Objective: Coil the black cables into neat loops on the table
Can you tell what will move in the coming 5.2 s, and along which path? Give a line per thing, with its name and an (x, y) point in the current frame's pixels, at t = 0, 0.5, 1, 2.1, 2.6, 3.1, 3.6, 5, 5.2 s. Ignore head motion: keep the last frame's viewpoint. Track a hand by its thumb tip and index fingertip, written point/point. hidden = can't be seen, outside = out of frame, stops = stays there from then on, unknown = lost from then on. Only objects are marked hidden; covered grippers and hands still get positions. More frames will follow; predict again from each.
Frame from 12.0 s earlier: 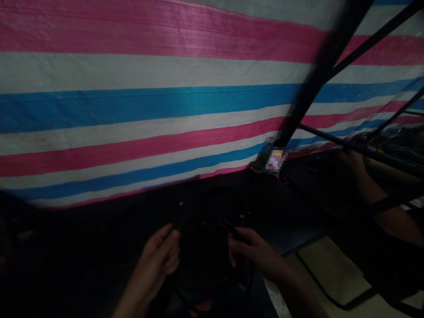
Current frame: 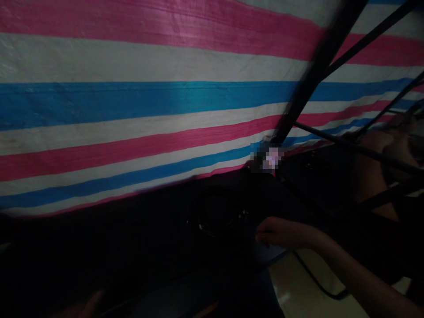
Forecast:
black cable: (182, 274) (186, 264) (186, 269) (158, 264) (161, 266) (178, 249) (159, 257) (187, 237) (191, 243)
right hand: (255, 239)/(268, 249) (277, 233)/(288, 236) (210, 246)/(209, 257) (185, 273)/(172, 272) (183, 253)/(171, 255) (182, 266)/(176, 241) (200, 271)/(185, 268) (211, 229)/(212, 238) (204, 236)/(201, 244)

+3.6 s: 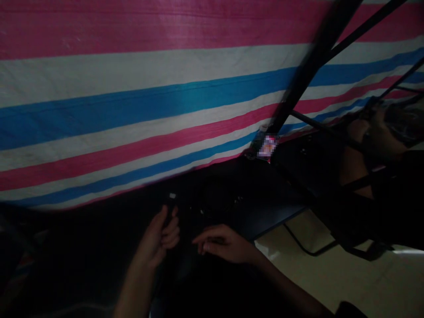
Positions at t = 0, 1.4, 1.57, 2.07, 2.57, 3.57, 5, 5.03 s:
black cable: (171, 238) (191, 223) (195, 226) (202, 208) (197, 201) (187, 195) (180, 205) (181, 206)
left hand: (170, 205)/(174, 216) (181, 217)/(183, 225) (187, 220)/(189, 231) (180, 224)/(182, 224) (176, 197)/(176, 209) unknown
right hand: (202, 246)/(191, 244) (210, 215)/(211, 221) (205, 221)/(202, 226) (232, 185)/(228, 192) (227, 192)/(222, 197) (216, 201)/(210, 208) (246, 216)/(245, 216) (246, 214)/(244, 214)

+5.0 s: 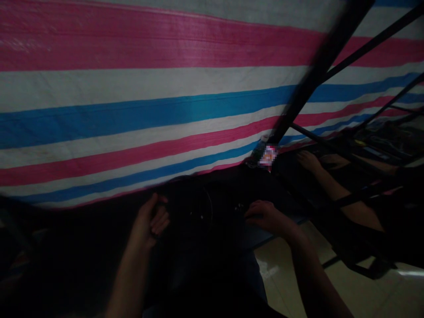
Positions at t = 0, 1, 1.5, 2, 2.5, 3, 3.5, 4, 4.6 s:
black cable: (184, 210) (207, 213) (217, 201) (217, 200) (219, 199) (218, 200) (217, 200) (220, 198) (221, 195)
left hand: (158, 193)/(165, 201) (186, 188)/(189, 190) (207, 185)/(205, 181) (206, 199)/(200, 188) (206, 195)/(201, 185) (198, 191)/(196, 188) (195, 190)/(194, 188) (206, 194)/(204, 188) (216, 214)/(210, 191)
right hand: (246, 222)/(244, 222) (226, 197)/(225, 187) (231, 191)/(229, 184) (231, 189)/(230, 182) (233, 188)/(230, 183) (239, 186)/(234, 184) (239, 187)/(235, 184) (234, 187)/(232, 183) (235, 185)/(233, 181)

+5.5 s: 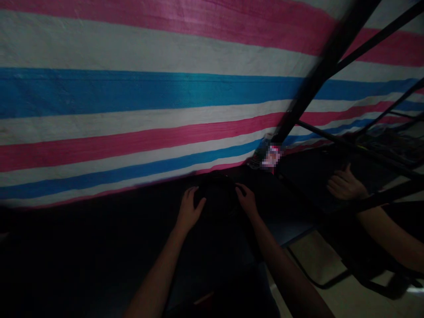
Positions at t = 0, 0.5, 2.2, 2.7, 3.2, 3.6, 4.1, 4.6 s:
black cable: (219, 199) (216, 201) (154, 225) (149, 226) (151, 227) (155, 228) (160, 226) (159, 226)
coiled black cable bundle: (219, 202) (216, 204) (153, 229) (149, 230) (151, 231) (155, 232) (160, 231) (159, 231)
left hand: (204, 199)/(199, 188) (196, 195)/(195, 192) unknown
right hand: (236, 188)/(234, 184) (233, 189)/(232, 184) (186, 201)/(182, 196) (176, 195)/(172, 191) (178, 197)/(174, 193) (178, 198)/(174, 195) (177, 200)/(173, 198) (177, 201)/(172, 198)

